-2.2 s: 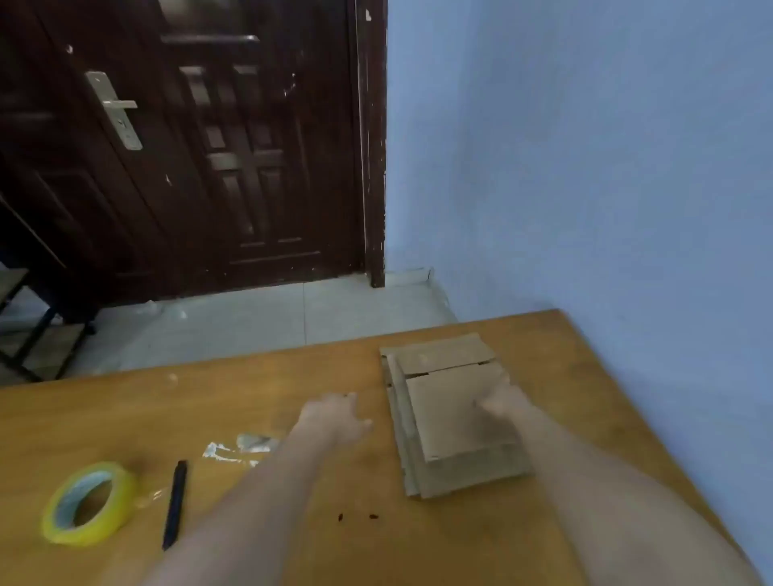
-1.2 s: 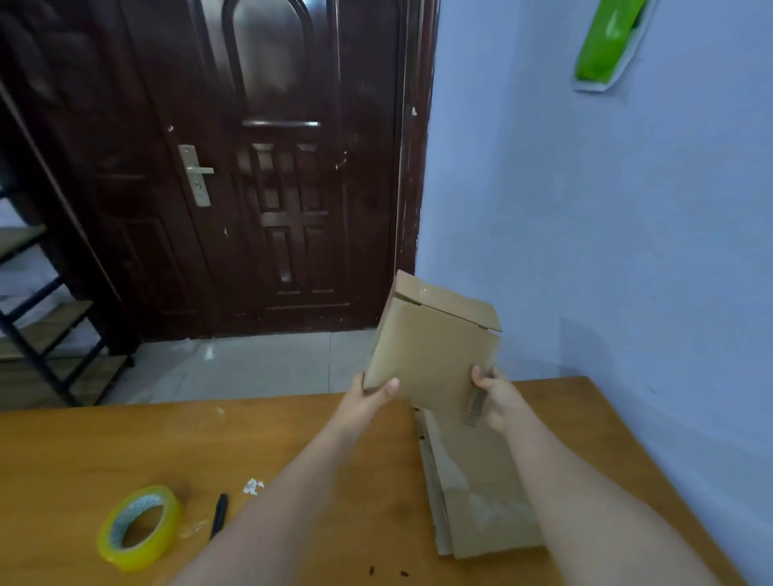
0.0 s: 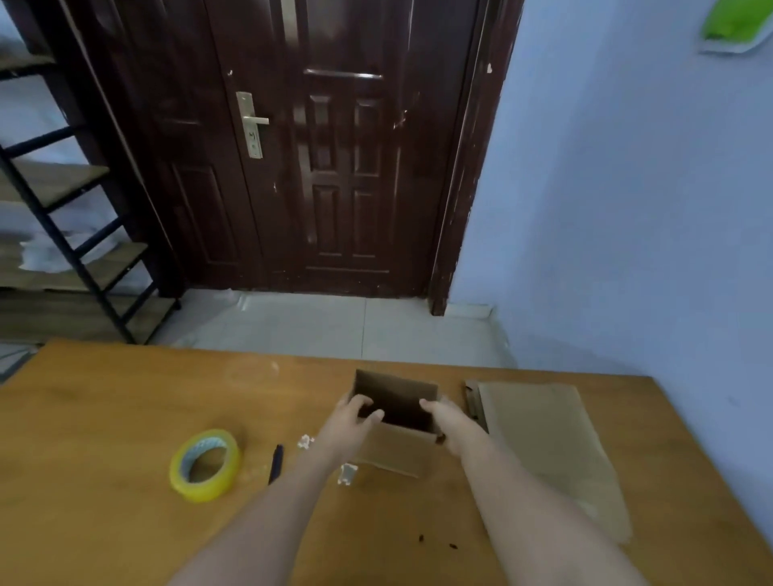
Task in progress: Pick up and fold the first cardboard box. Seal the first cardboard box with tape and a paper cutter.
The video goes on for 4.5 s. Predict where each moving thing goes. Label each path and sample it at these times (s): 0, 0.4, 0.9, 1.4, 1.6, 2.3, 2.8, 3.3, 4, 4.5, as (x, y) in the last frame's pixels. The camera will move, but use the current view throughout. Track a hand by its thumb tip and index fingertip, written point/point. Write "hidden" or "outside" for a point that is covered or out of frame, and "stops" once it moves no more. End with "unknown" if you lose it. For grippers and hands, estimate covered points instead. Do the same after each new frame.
small cardboard box: (395, 425) (396, 425) (397, 424) (397, 429) (399, 432) (388, 427) (389, 429) (382, 437) (387, 432) (387, 432)
left hand: (378, 411)/(372, 400) (368, 403)/(352, 368) (398, 422)/(377, 412) (377, 418)/(356, 380) (378, 416)/(373, 376) (371, 411)/(366, 400) (374, 411)/(366, 399) (324, 416)/(306, 383) (220, 480)/(204, 470) (205, 479)/(215, 466)
right hand: (424, 402)/(431, 398) (402, 397)/(435, 397) (414, 404)/(418, 403) (434, 382)/(435, 389) (424, 404)/(417, 396) (420, 398)/(407, 380) (414, 400)/(405, 386) (347, 385)/(354, 378) (253, 462)/(262, 446) (252, 471)/(247, 470)

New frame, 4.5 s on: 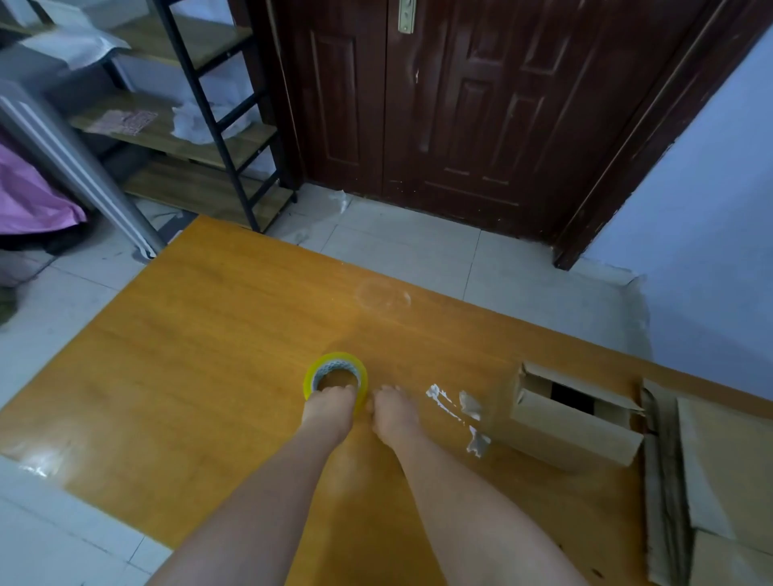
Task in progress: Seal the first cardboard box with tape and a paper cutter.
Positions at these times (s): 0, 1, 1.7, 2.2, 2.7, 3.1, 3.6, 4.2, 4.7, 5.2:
yellow tape roll: (335, 379) (420, 368) (581, 350) (626, 319) (746, 406) (772, 469) (732, 457) (721, 457) (690, 470) (677, 466)
left hand: (337, 405)/(345, 392) (429, 355)/(413, 359) (598, 291)/(564, 299) (575, 252)/(568, 258) (622, 234)/(632, 243) (548, 310)/(549, 306) (526, 345)/(515, 339) (514, 353)/(498, 339) (503, 356)/(501, 348) (496, 356)/(498, 352)
right hand: (380, 408)/(372, 402) (458, 329)/(447, 324) (579, 237)/(553, 198) (653, 346)/(616, 329) (747, 318)/outside (706, 409)/(741, 407) (692, 414)/(716, 416) (679, 413)/(716, 425) (642, 429)/(672, 415) (627, 427)/(660, 414)

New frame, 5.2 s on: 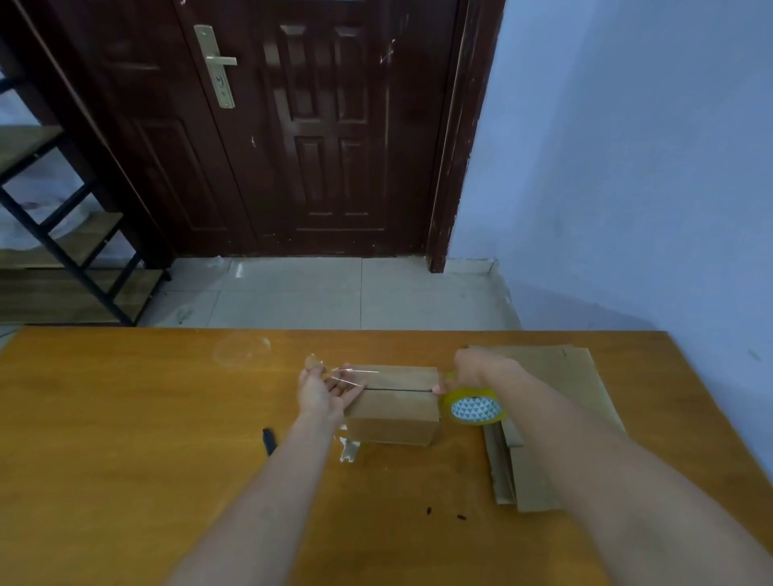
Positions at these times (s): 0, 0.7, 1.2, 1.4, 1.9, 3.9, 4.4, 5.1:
black paper cutter: (269, 441) (269, 441) (269, 441) (269, 441) (269, 441) (269, 441) (352, 401) (463, 348)
left hand: (324, 369)/(327, 365) (319, 373)/(324, 371) (321, 384)/(325, 379) (331, 394)/(339, 393) (342, 404)/(340, 398) unknown
right hand: (430, 389)/(461, 370) (429, 395)/(459, 380) stops

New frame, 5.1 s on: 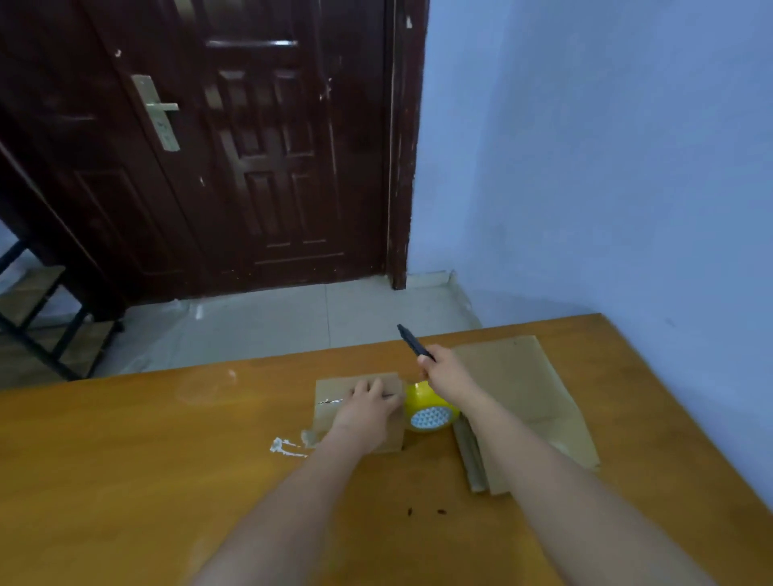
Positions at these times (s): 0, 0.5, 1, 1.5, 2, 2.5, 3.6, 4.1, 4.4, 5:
small cardboard box: (358, 413) (361, 414) (361, 416) (361, 414) (360, 414) (360, 415) (356, 414) (329, 415) (322, 408) (328, 407)
yellow tape roll: (431, 407) (431, 407) (431, 407) (431, 407) (431, 407) (426, 407) (426, 416) (418, 424) (407, 429) (413, 438)
black paper cutter: (417, 346) (447, 411) (435, 413) (421, 494) (368, 508) (395, 508) stops
left hand: (375, 415)/(397, 391) (392, 402)/(398, 379) (392, 401)/(398, 379) (393, 401)/(398, 379) (391, 402)/(395, 380) (392, 404)/(398, 377) (381, 409)/(403, 389) (354, 426)/(368, 400) (345, 416)/(361, 379) (350, 421)/(363, 373)
right hand: (420, 358)/(417, 369) (443, 411)/(458, 433) (435, 411)/(445, 428) (419, 503)/(421, 515) (387, 509)/(380, 507) (432, 381)/(424, 364) (414, 403)/(414, 402) (414, 420)/(411, 415) (404, 420)/(405, 419) (410, 428)/(410, 425)

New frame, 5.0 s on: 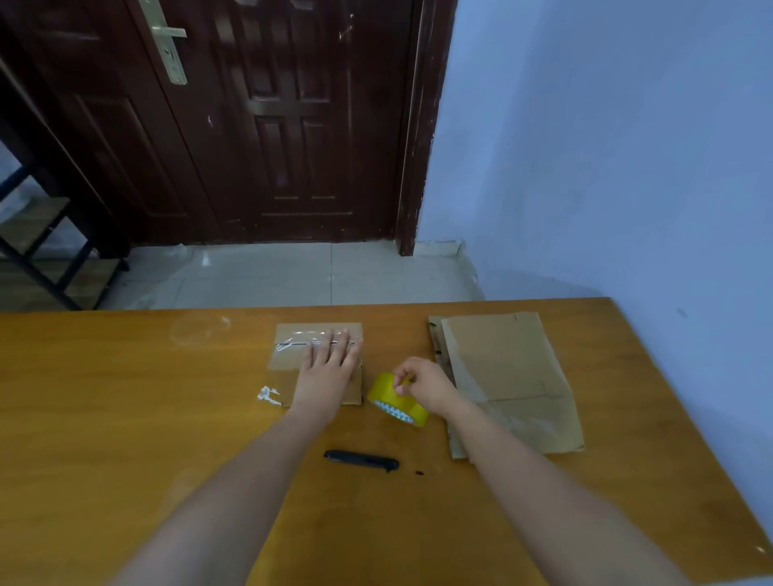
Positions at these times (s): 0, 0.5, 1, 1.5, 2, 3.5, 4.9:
yellow tape roll: (399, 400) (397, 415) (395, 426) (409, 437) hidden (366, 430) (366, 430)
black paper cutter: (361, 459) (361, 459) (361, 459) (361, 459) (329, 481) (275, 464) (274, 472)
left hand: (338, 377)/(355, 331) (409, 431)/(384, 385) (404, 422)/(378, 391) (413, 467)/(371, 425) (349, 486)/(346, 465) (275, 456)/(275, 468) (275, 349)/(273, 351)
right hand: (397, 390)/(396, 387) (386, 399)/(387, 396) (380, 393)/(380, 393) (385, 388)/(386, 392) (375, 421)/(368, 433) (312, 462)/(303, 438) (353, 340)/(353, 345)

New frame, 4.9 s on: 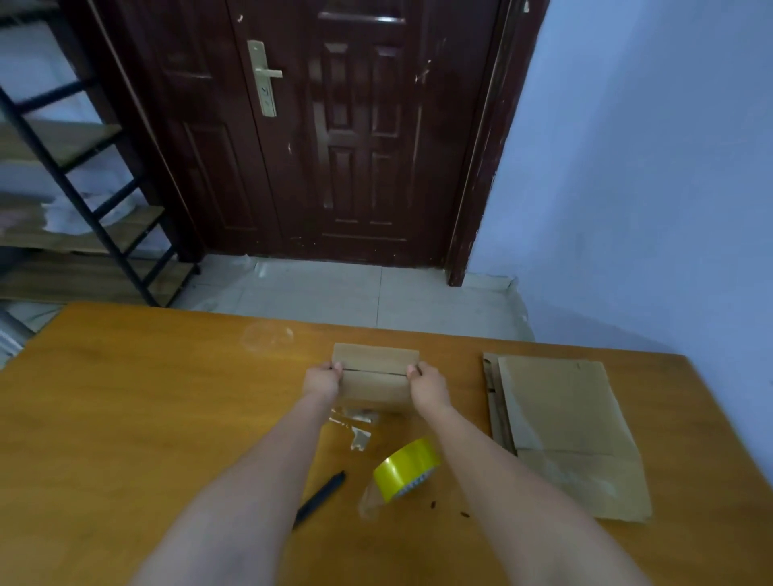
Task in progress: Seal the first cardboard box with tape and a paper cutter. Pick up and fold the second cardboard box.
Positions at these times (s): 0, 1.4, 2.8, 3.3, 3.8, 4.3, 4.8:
small cardboard box: (376, 376) (300, 353) (281, 318) stops
larger cardboard box: (570, 433) (570, 433) (570, 433) (570, 433) (566, 435) (580, 414) (512, 296)
left hand: (339, 366)/(335, 368) (247, 353)/(253, 359) (328, 360)/(326, 362) (501, 396)/(496, 381) (536, 420)/(514, 397) (541, 360)/(533, 370) (479, 276)/(493, 254)
right hand: (413, 368)/(411, 371) (318, 384)/(329, 370) (406, 364)/(410, 356) (587, 417)/(593, 406) (604, 426)/(634, 411) (642, 382)/(635, 398) (571, 332)/(562, 330)

